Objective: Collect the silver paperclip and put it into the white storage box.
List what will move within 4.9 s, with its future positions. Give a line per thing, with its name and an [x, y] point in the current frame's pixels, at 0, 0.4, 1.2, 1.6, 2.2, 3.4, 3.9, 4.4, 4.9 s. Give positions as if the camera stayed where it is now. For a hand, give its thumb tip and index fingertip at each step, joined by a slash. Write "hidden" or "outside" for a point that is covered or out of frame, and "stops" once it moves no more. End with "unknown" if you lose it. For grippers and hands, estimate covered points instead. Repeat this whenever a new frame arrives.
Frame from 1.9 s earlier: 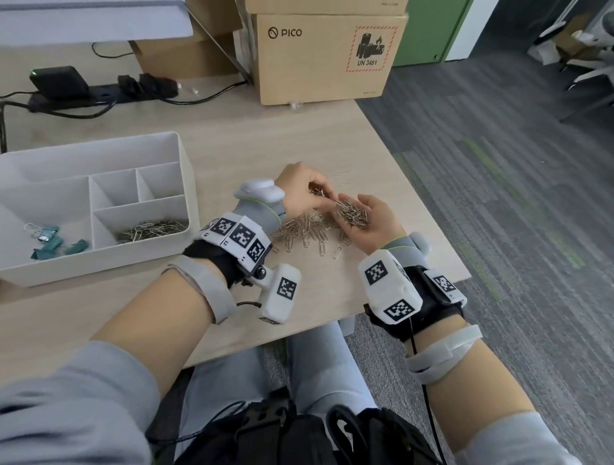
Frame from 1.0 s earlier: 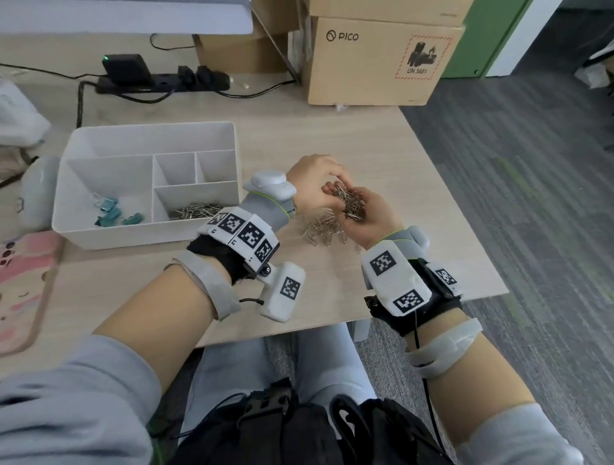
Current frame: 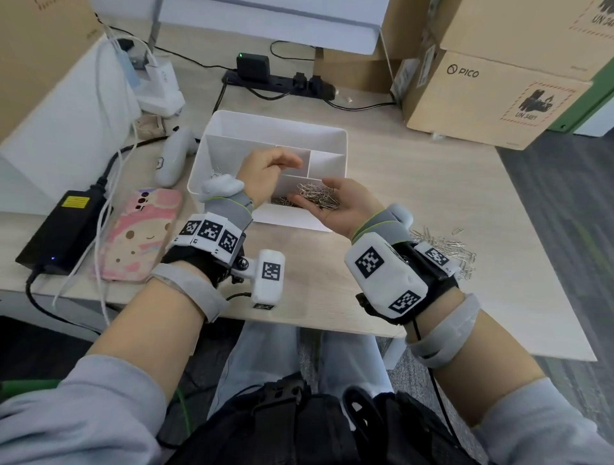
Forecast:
bunch of silver paperclips: [447, 247] [447, 247] [447, 247] [447, 247] [447, 247] [491, 261] [507, 242] [547, 271] [556, 278]
left hand: [272, 177]/[298, 162] [274, 176]/[299, 164] [361, 195]/[386, 192] [404, 254]/[395, 215] [403, 271]/[406, 224] [449, 265]/[448, 249] [464, 248]/[461, 236] [489, 262]/[497, 252] [460, 269]/[461, 261]
right hand: [317, 181]/[303, 180] [331, 171]/[312, 190] [435, 210]/[425, 204] [441, 244]/[440, 244] [480, 257]/[476, 249] [450, 269]/[454, 255] [488, 243]/[476, 246] [477, 241]/[479, 235] [496, 249]/[494, 245]

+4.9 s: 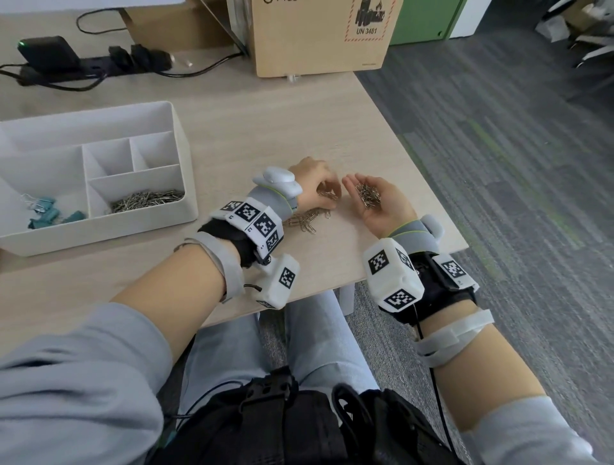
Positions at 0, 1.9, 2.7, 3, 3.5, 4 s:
bunch of silver paperclips: [368, 196] [341, 199] [355, 197] [357, 199] [345, 202] [345, 202]
left hand: [337, 209]/[338, 201] [344, 194]/[348, 183] [315, 210]/[319, 207] [316, 232]/[316, 225] [286, 239]/[301, 211] [295, 219]/[293, 212]
right hand: [362, 178]/[357, 175] [334, 184]/[333, 177] [354, 183]/[340, 175] [354, 187]/[340, 178] [340, 191]/[324, 184] [339, 190]/[324, 182]

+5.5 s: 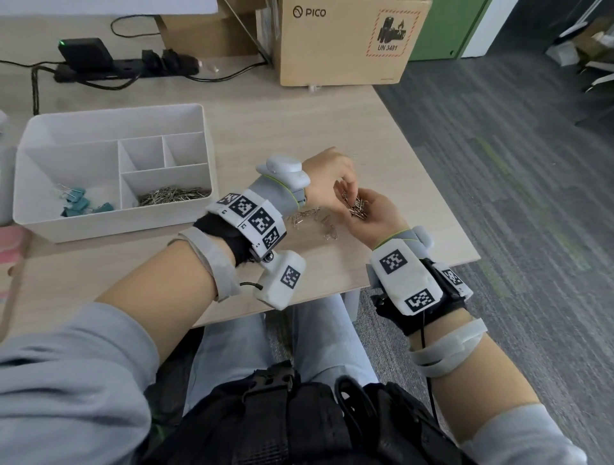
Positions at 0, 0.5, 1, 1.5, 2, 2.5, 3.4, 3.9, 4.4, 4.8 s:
bunch of silver paperclips: [358, 207] [361, 211] [366, 215] [363, 214] [364, 214] [347, 212] [346, 210] [346, 214] [340, 217] [314, 213]
left hand: [352, 217]/[353, 203] [337, 191]/[332, 185] [329, 227]/[320, 211] [319, 229]/[310, 213] [316, 214]/[308, 211] [338, 196]/[336, 192] [300, 232]/[292, 222] [298, 226]/[293, 228] [306, 214]/[301, 211] [317, 206]/[316, 201]
right hand: [350, 195]/[335, 183] [358, 196]/[348, 188] [365, 202]/[354, 194] [362, 200]/[350, 194] [363, 200]/[350, 194] [342, 196]/[332, 192] [342, 196]/[329, 190] [343, 200]/[331, 193] [337, 204]/[323, 200] [307, 191]/[293, 184]

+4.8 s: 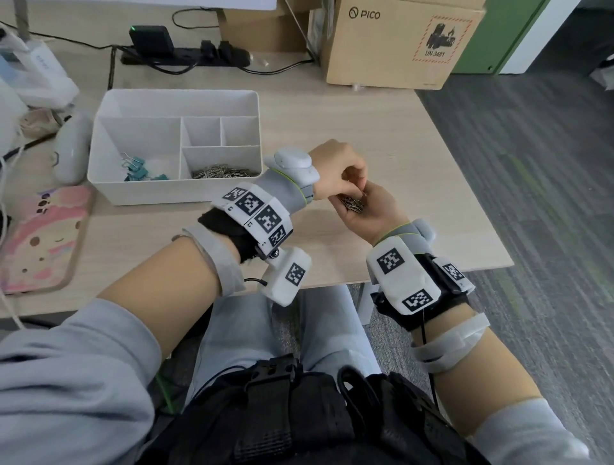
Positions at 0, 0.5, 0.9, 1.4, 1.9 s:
bunch of silver paperclips: [353, 202] [296, 171] [242, 163] [230, 167] [223, 171]
left hand: [359, 194]/[358, 190] [233, 136]/[246, 136] [179, 152]/[208, 145] [183, 152]/[211, 143] [180, 150]/[211, 140]
right hand: [349, 181]/[338, 171] [288, 155]/[270, 151] [239, 149]/[217, 150] [250, 133]/[238, 157] [258, 132]/[241, 147]

